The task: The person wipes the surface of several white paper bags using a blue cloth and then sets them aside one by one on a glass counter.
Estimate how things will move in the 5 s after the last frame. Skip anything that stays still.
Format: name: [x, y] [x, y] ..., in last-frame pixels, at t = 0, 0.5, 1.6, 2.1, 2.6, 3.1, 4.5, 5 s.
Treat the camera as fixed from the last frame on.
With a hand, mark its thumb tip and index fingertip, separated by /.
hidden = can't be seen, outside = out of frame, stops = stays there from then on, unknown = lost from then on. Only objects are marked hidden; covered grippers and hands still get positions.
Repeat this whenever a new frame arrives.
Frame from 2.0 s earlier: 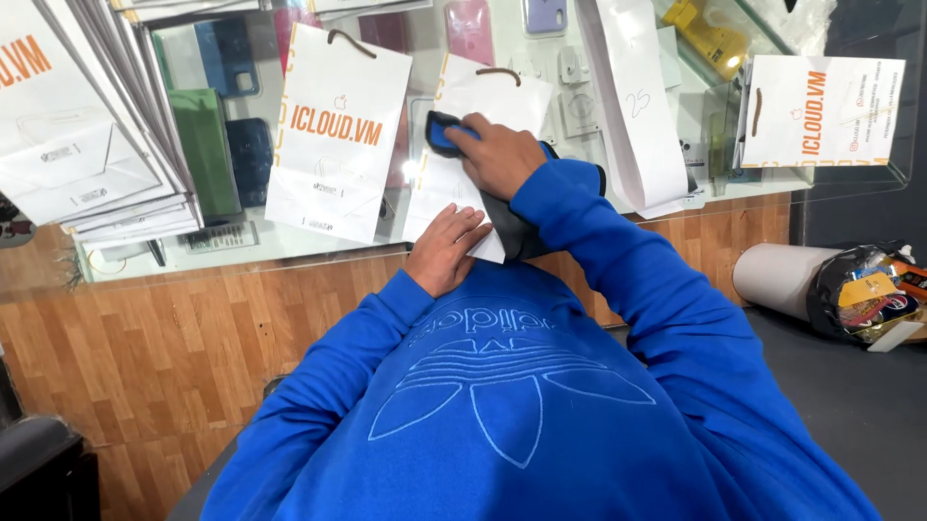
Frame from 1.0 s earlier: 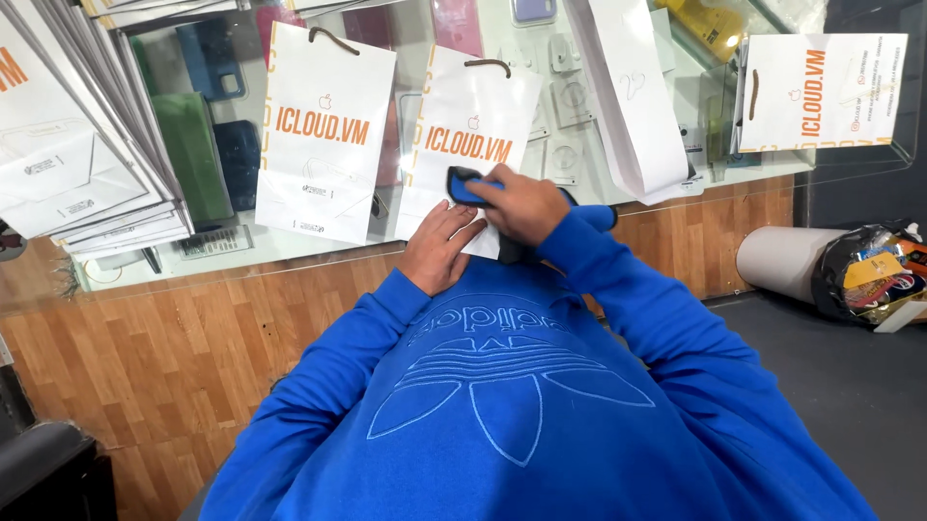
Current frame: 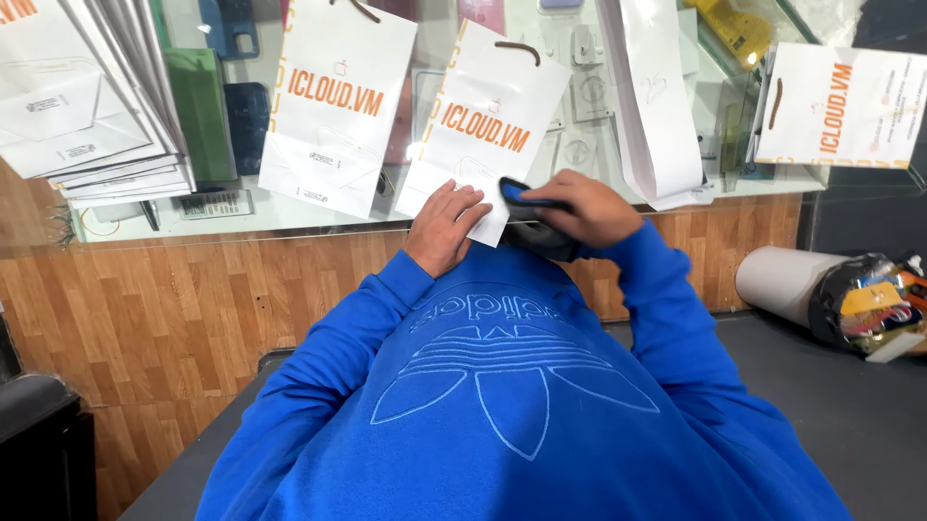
blue and grey cloth: [543, 229] [547, 223] [479, 198] [481, 210] [499, 201] [506, 222] [514, 201] [518, 196]
white paper bag with orange logo: [481, 133] [480, 107] [483, 119] [482, 124] [489, 126] stops
left hand: [474, 224]/[490, 208] [397, 160]/[386, 136] [442, 231]/[436, 211] [432, 219]/[436, 209] [440, 224]/[428, 194] [443, 225]/[429, 194] [469, 231]/[462, 182] [468, 234]/[461, 185]
right hand: [547, 211]/[532, 194] [553, 200]/[539, 180] [437, 198]/[416, 175] [440, 186]/[426, 174] [467, 159]/[459, 142] [500, 186]/[491, 171] [519, 148]/[506, 135] [492, 164]/[477, 148]

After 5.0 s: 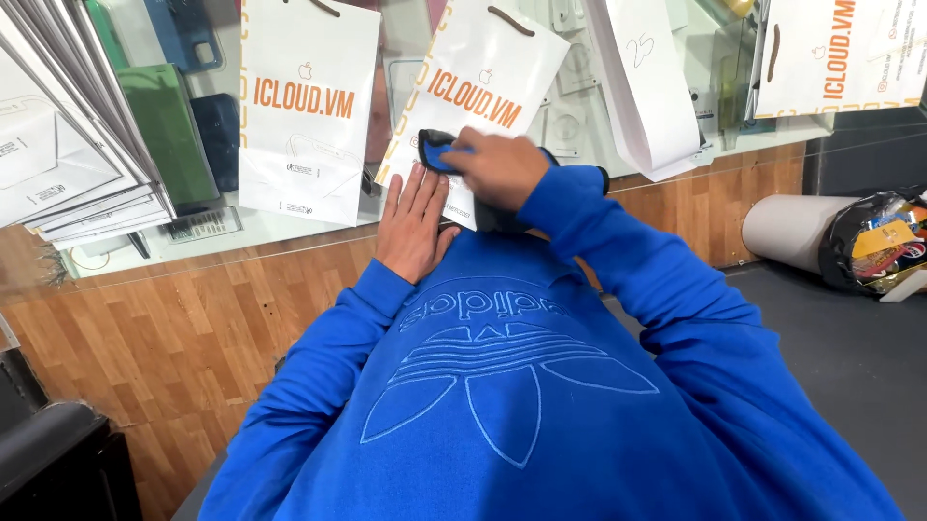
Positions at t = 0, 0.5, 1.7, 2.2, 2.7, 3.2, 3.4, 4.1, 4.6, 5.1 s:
blue and grey cloth: [510, 185] [502, 187] [519, 178] [531, 170] [537, 191] [545, 172] [544, 171] [510, 190] [488, 171] [483, 156]
white paper bag with orange logo: [472, 109] [472, 111] [473, 114] [474, 112] [460, 113] [429, 83] [419, 84] [439, 84] stops
left hand: [462, 229]/[449, 180] [460, 230]/[448, 181] [456, 224]/[447, 181] [463, 223]/[447, 179] [435, 208]/[440, 173] [378, 190]/[379, 164] [379, 163]/[382, 148] [448, 226]/[433, 197] stops
right hand: [479, 155]/[462, 139] [453, 157]/[432, 147] [457, 160]/[444, 149] [492, 143]/[472, 123] [560, 153]/[541, 128] [572, 145]/[586, 118] [568, 142]/[562, 125] [439, 206]/[421, 199] [457, 130]/[436, 111] [412, 80]/[416, 97]

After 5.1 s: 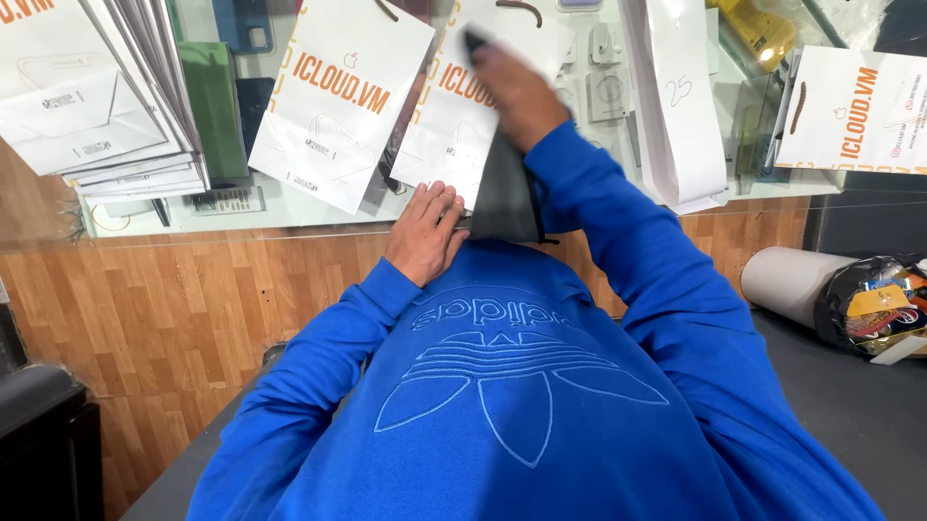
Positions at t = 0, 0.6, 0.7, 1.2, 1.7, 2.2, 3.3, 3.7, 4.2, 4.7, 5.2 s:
blue and grey cloth: [510, 166] [503, 175] [504, 182] [521, 185] [549, 218] [563, 209] [567, 220] [562, 220] [557, 213] [526, 227] [496, 218]
white paper bag with orange logo: [475, 98] [472, 102] [469, 100] [475, 96] [482, 106] [489, 106] outside outside outside stops
white paper bag with orange logo: [340, 97] [340, 97] [340, 97] [340, 97] [340, 97] [340, 97] [340, 97] [340, 97] [340, 97] [389, 119] [418, 115]
left hand: [466, 231]/[459, 202] [464, 231]/[458, 202] [465, 230]/[458, 201] [468, 229]/[462, 197] [488, 232]/[486, 187] [465, 209]/[472, 195] outside outside [348, 111]/[319, 89] [460, 224]/[439, 184] [439, 233]/[429, 217]
right hand: [454, 87]/[452, 104] [457, 109]/[438, 99] [455, 138]/[441, 132] [495, 150]/[476, 141] [592, 174]/[570, 150] [605, 174]/[613, 135] [598, 176]/[600, 138] [595, 176]/[596, 138] [572, 173]/[575, 143] [552, 169]/[538, 159] [446, 219]/[428, 217]

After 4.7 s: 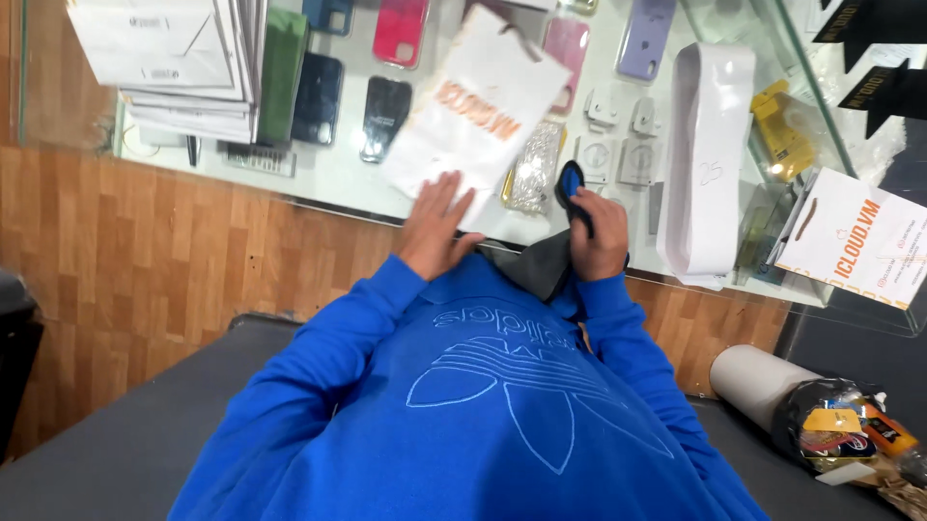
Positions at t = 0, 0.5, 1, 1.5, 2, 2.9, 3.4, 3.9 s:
blue and grey cloth: [553, 253] [529, 237] [480, 224] [478, 199] [507, 201] [538, 225] [533, 209] [534, 230]
white paper bag with orange logo: [475, 116] [502, 120] [490, 119] [483, 114] [498, 123] [521, 146] [516, 148] [525, 154]
left hand: [492, 234]/[485, 191] [469, 236]/[465, 218] [467, 240]/[463, 217] [469, 239]/[465, 209] [476, 213]/[461, 210] [486, 222]/[486, 187] [485, 224]/[484, 190] [486, 239]/[484, 189]
right hand: [593, 208]/[584, 195] [482, 224]/[466, 217] [462, 189]/[450, 181] [464, 143]/[455, 133] [502, 187]/[493, 149] [529, 196]/[506, 168] [512, 156]/[487, 129] [534, 206]/[511, 175]

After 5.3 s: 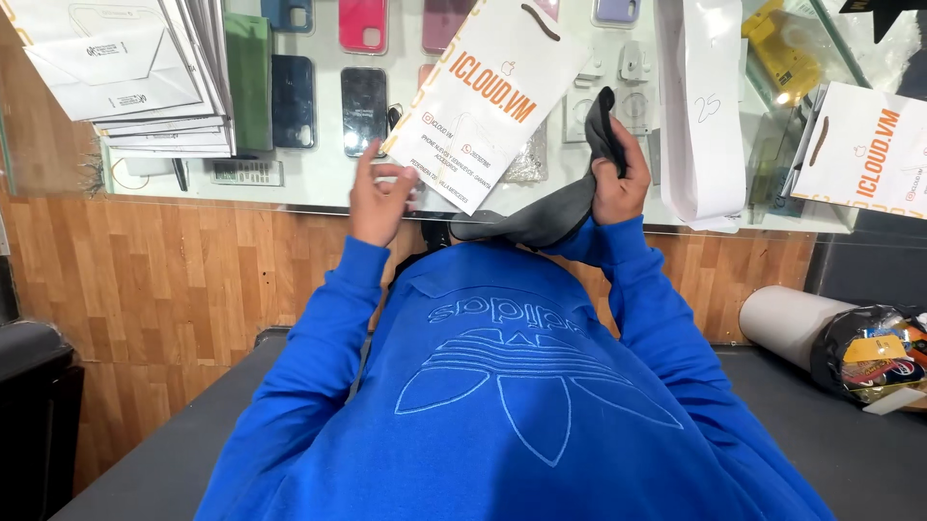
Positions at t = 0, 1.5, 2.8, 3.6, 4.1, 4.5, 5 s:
blue and grey cloth: [577, 195] [504, 201] [512, 169] [508, 207] [517, 202] [516, 204] [527, 204]
white paper bag with orange logo: [487, 98] [479, 99] [482, 93] [487, 105] [494, 87] outside outside
left hand: [407, 172]/[370, 148] [443, 207]/[432, 177] [446, 200]/[438, 185] [425, 166]/[399, 138] [404, 157]/[393, 129] [391, 22]/[371, 7] outside
right hand: [602, 161]/[608, 121] [506, 173]/[489, 155] [466, 101]/[443, 82] [505, 198]/[507, 175] [509, 186]/[518, 172] [520, 188]/[520, 174] [527, 193]/[526, 176]

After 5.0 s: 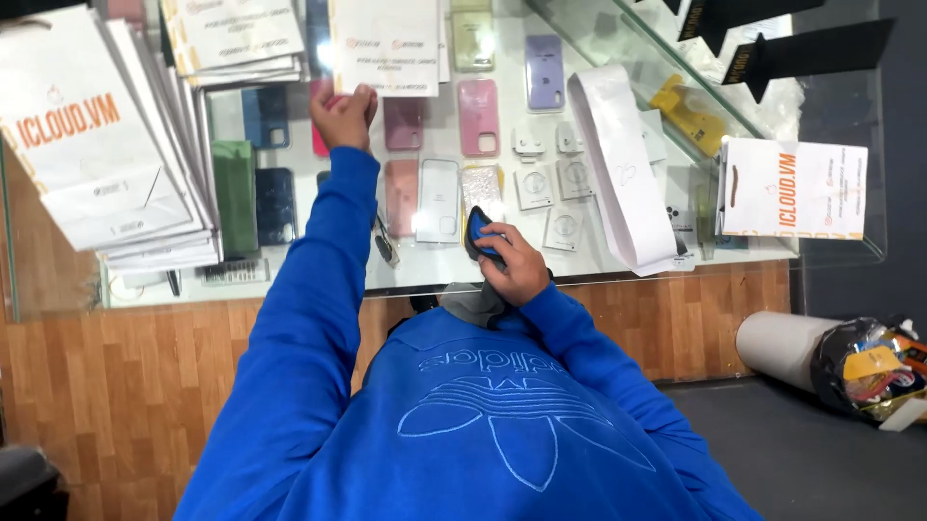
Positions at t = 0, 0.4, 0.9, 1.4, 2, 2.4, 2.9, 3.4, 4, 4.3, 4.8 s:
blue and grey cloth: [481, 268] [481, 272] [483, 267] [501, 263] [550, 212] [548, 217] [547, 211] [540, 215] [536, 222] [513, 284] [513, 284]
small stack of white paper bags: [794, 190] [794, 190] [794, 190] [794, 190] [794, 190] [794, 190] [790, 179] [801, 181] outside [479, 143] [365, 170]
left hand: [363, 91]/[329, 87] [392, 101]/[386, 107] [398, 92]/[394, 90] [514, 137]/[512, 134] [525, 248]/[518, 216] [517, 204]/[519, 175] [526, 208]/[519, 182] [519, 211]/[510, 187] [512, 229]/[499, 200] [498, 265]/[487, 227] [339, 246]/[341, 233]
right hand: [479, 259]/[476, 244] [479, 258]/[476, 243] [482, 256]/[476, 244] [498, 242]/[491, 228] [564, 223]/[562, 202] [858, 230]/[878, 219] [832, 212]/[878, 229] [892, 217]/[900, 225] [880, 264]/[860, 230] [556, 241]/[550, 223] [436, 313]/[435, 304]

